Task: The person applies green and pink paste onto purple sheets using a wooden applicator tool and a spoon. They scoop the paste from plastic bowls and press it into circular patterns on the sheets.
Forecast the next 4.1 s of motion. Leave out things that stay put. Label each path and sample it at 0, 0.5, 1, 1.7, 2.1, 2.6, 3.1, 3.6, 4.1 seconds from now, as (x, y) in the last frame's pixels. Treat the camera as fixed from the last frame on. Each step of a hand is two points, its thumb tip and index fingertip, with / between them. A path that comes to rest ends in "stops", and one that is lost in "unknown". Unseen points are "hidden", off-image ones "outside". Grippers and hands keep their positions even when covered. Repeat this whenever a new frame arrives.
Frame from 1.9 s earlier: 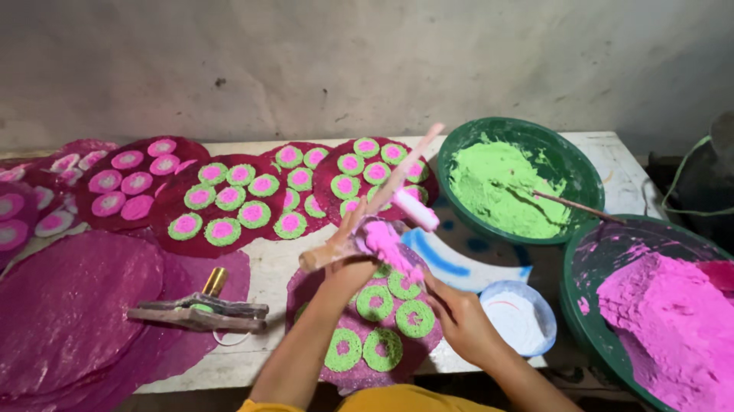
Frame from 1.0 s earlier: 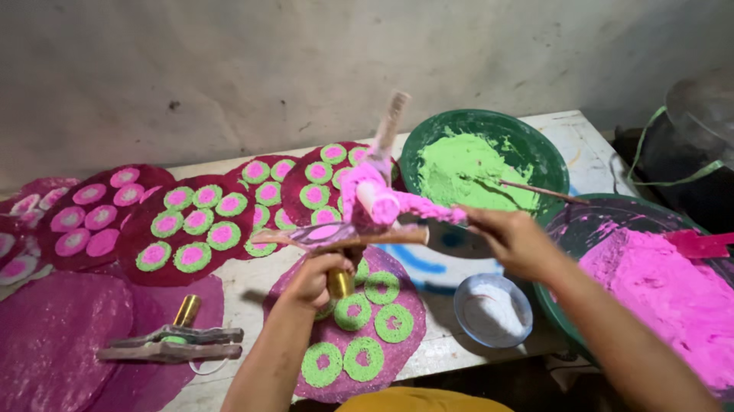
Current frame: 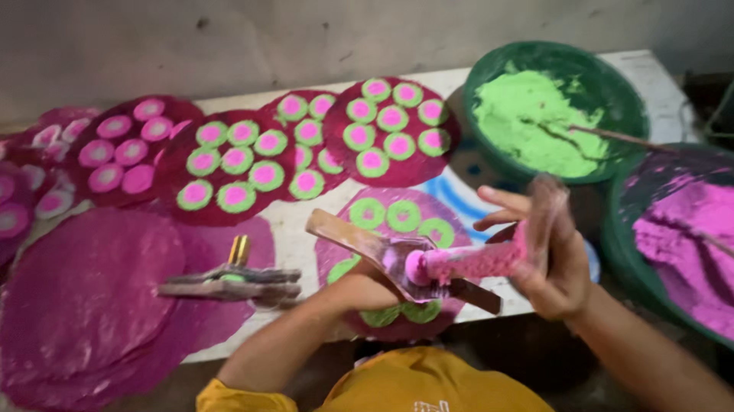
wooden press with pink paste: (442, 265) (317, 277) (331, 264) (335, 230) (332, 232) (389, 259) (380, 261) (423, 257) (422, 246)
left hand: (430, 300)/(437, 262) (331, 300)/(344, 269) (245, 233)/(276, 197) (249, 198)/(270, 196) (246, 194)/(267, 190) (313, 213)/(327, 212) (312, 210)/(326, 213) (351, 203)/(364, 206) (359, 190)/(370, 196)
right hand: (509, 259)/(541, 169) (344, 297)/(338, 230) (389, 267)/(375, 308) (369, 243)/(385, 277) (368, 250)/(386, 278) (433, 278)/(428, 310) (411, 283)/(423, 314) (464, 280)/(464, 311) (459, 267)/(465, 293)

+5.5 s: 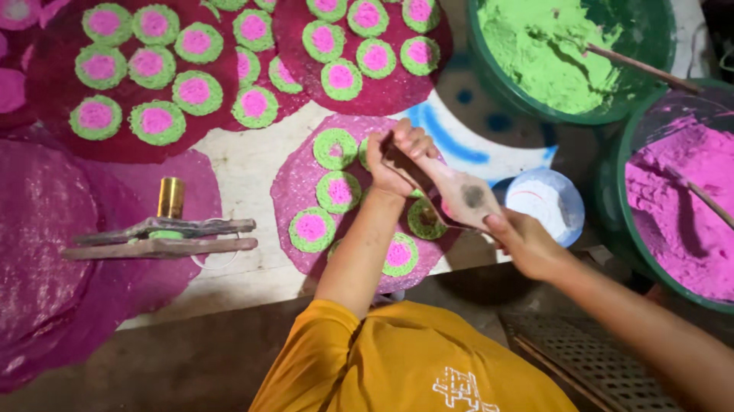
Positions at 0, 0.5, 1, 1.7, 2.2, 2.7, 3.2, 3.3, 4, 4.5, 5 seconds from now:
wooden press with pink paste: (461, 195) (468, 180) (437, 148) (410, 119) (392, 115) (348, 115) (321, 132) (324, 148) (517, 156) (510, 153) (500, 155)
left hand: (383, 131)/(396, 140) (371, 114)/(405, 118) (346, 95)/(371, 106) (313, 55)/(340, 68) (291, 60)/(322, 71) (236, 66)/(265, 81) (187, 58)/(236, 59) (187, 99)/(234, 80) (327, 244)/(314, 228) (318, 228)/(307, 216) (267, 231)/(266, 214)
right hand: (494, 219)/(489, 235) (505, 196)/(495, 222) (470, 159)/(470, 172) (440, 128)/(454, 151) (420, 122)/(430, 135) (370, 124)/(381, 132) (359, 155)/(353, 177) (369, 188)/(358, 201) (544, 181)/(568, 163) (544, 167)/(549, 149) (481, 222)/(477, 204)

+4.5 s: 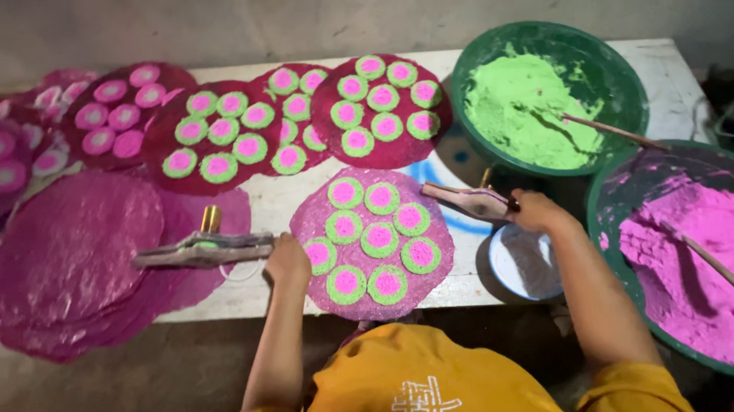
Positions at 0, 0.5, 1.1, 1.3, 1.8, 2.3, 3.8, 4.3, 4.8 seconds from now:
wooden press with green paste: (206, 248) (206, 248) (206, 248) (206, 248) (218, 222) (504, 239) (498, 246) stops
round purple sheet with green paste rings: (372, 243) (372, 243) (363, 236) (370, 234) (353, 250) (353, 250) (237, 202) (215, 208) (215, 208)
plain round pink-purple sheet: (80, 246) (80, 246) (80, 246) (80, 246) (80, 246) (80, 246) (80, 246) (80, 246) (56, 214)
thin white plastic ring: (240, 262) (240, 262) (240, 262) (240, 262) (240, 262) (240, 262) (240, 262) (240, 262) (222, 265)
left hand: (294, 250)/(287, 241) (241, 237)/(243, 225) (276, 214)/(275, 208) (257, 230)/(256, 215) (222, 246)/(213, 208) (303, 228)/(299, 206) (126, 206)/(129, 186) (98, 269)/(69, 239) outside
right hand: (505, 213)/(511, 198) (430, 252)/(429, 236) (424, 230)/(431, 225) (423, 237)/(431, 229) (300, 279)/(308, 236) (482, 275)/(525, 256) (281, 167)/(286, 166) (300, 175)/(301, 166) (189, 273)/(185, 266)

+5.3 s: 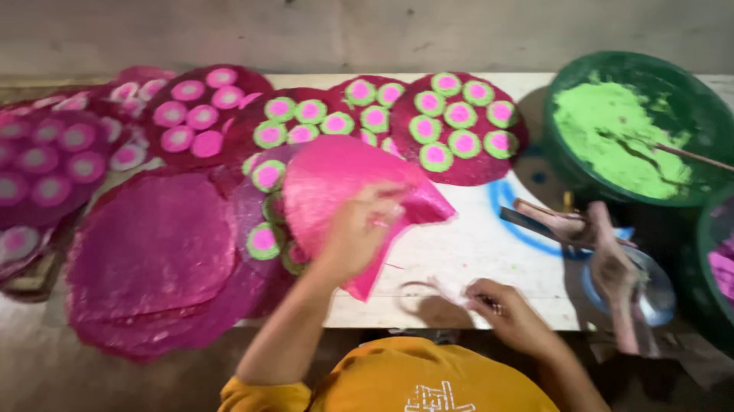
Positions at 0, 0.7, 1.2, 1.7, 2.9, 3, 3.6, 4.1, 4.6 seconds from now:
wooden press with green paste: (616, 275) (616, 275) (614, 276) (600, 287) (553, 261) (556, 240) (553, 143) (548, 132) (542, 129)
wooden spatula with green paste: (692, 157) (692, 157) (692, 157) (692, 157) (692, 157) (692, 157) (697, 99) (658, 144) (655, 153)
plain round pink-purple sheet: (356, 204) (471, 256) stops
thin white plastic ring: (442, 293) (471, 280) (475, 266) stops
left hand: (398, 214)/(404, 219) (461, 331)/(454, 288) (438, 329)/(436, 297) (560, 313)/(575, 276) (581, 311)/(590, 304) (582, 288)/(589, 284) (612, 166)/(607, 164) (595, 150)/(593, 147) (590, 144)/(590, 142)
right hand: (471, 306)/(471, 301) (503, 303)/(503, 297) (625, 329)/(679, 313) (643, 359)/(647, 338) outside outside (706, 92)/(676, 92) (665, 143)/(643, 142) (663, 149)/(636, 145)

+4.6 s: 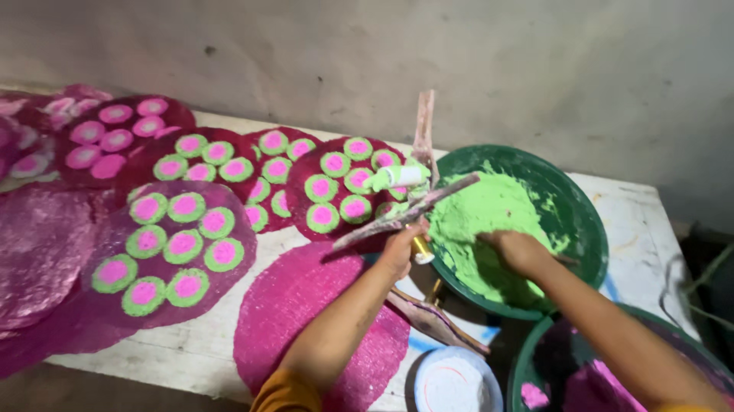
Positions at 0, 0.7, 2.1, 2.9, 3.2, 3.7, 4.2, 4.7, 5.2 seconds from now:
wooden press with green paste: (409, 204) (401, 202) (229, 259) (229, 238) (216, 240) (210, 283) (215, 283) (180, 287) (168, 265)
wooden spatula with green paste: (528, 248) (541, 242) (335, 282) (372, 272) (349, 278) (361, 281) (364, 281) (360, 272) (300, 258)
left hand: (422, 227)/(427, 224) (413, 227)/(418, 226) (252, 263)/(239, 233) (234, 273)/(237, 267) (229, 263)/(236, 252) (231, 303)/(236, 261) (231, 299)/(238, 273) (199, 285)/(198, 243) (191, 263)/(172, 234)
right hand: (498, 246)/(479, 236) (505, 237)/(486, 231) (305, 319)/(293, 287) (318, 301)/(316, 271) (284, 304)/(279, 275) (238, 306)/(242, 292) (242, 314)/(246, 302) (222, 306)/(225, 292) (237, 299)/(223, 261)

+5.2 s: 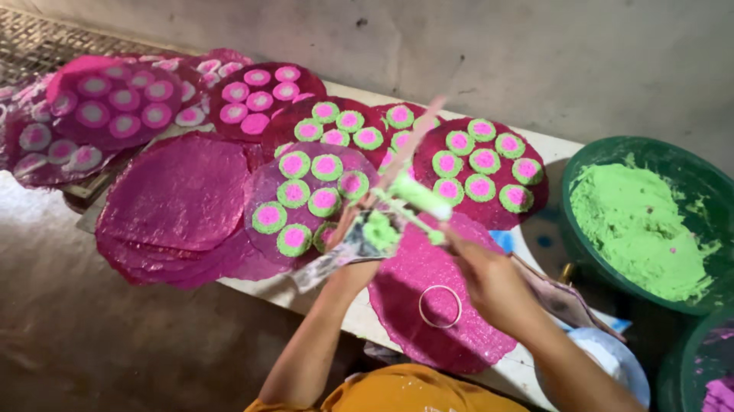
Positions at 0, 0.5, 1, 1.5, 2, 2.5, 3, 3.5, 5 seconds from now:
wooden press with green paste: (373, 225) (394, 221) (422, 231) (474, 293) (472, 296) (520, 271) (428, 288) (396, 273) (468, 276)
wooden spatula with green paste: (442, 239) (437, 263) (540, 258) (661, 253) stops
thin white plastic ring: (440, 307) (440, 307) (440, 307) (434, 305) (428, 303) (422, 302) (384, 293) stops
left hand: (391, 227)/(373, 198) (407, 227)/(378, 177) (428, 262)/(432, 254) (461, 324)/(467, 300) (461, 327)/(455, 299) (407, 301)/(394, 282) (355, 227)/(387, 225) (322, 218)/(340, 218) (383, 267)/(383, 233)
right hand: (458, 265)/(447, 228) (446, 276)/(443, 252) (613, 225)/(646, 189) (537, 311)/(580, 247) (499, 346)/(510, 264) (519, 341)/(505, 296) (471, 323)/(433, 324) (437, 281)/(445, 303) (498, 292)/(486, 320)

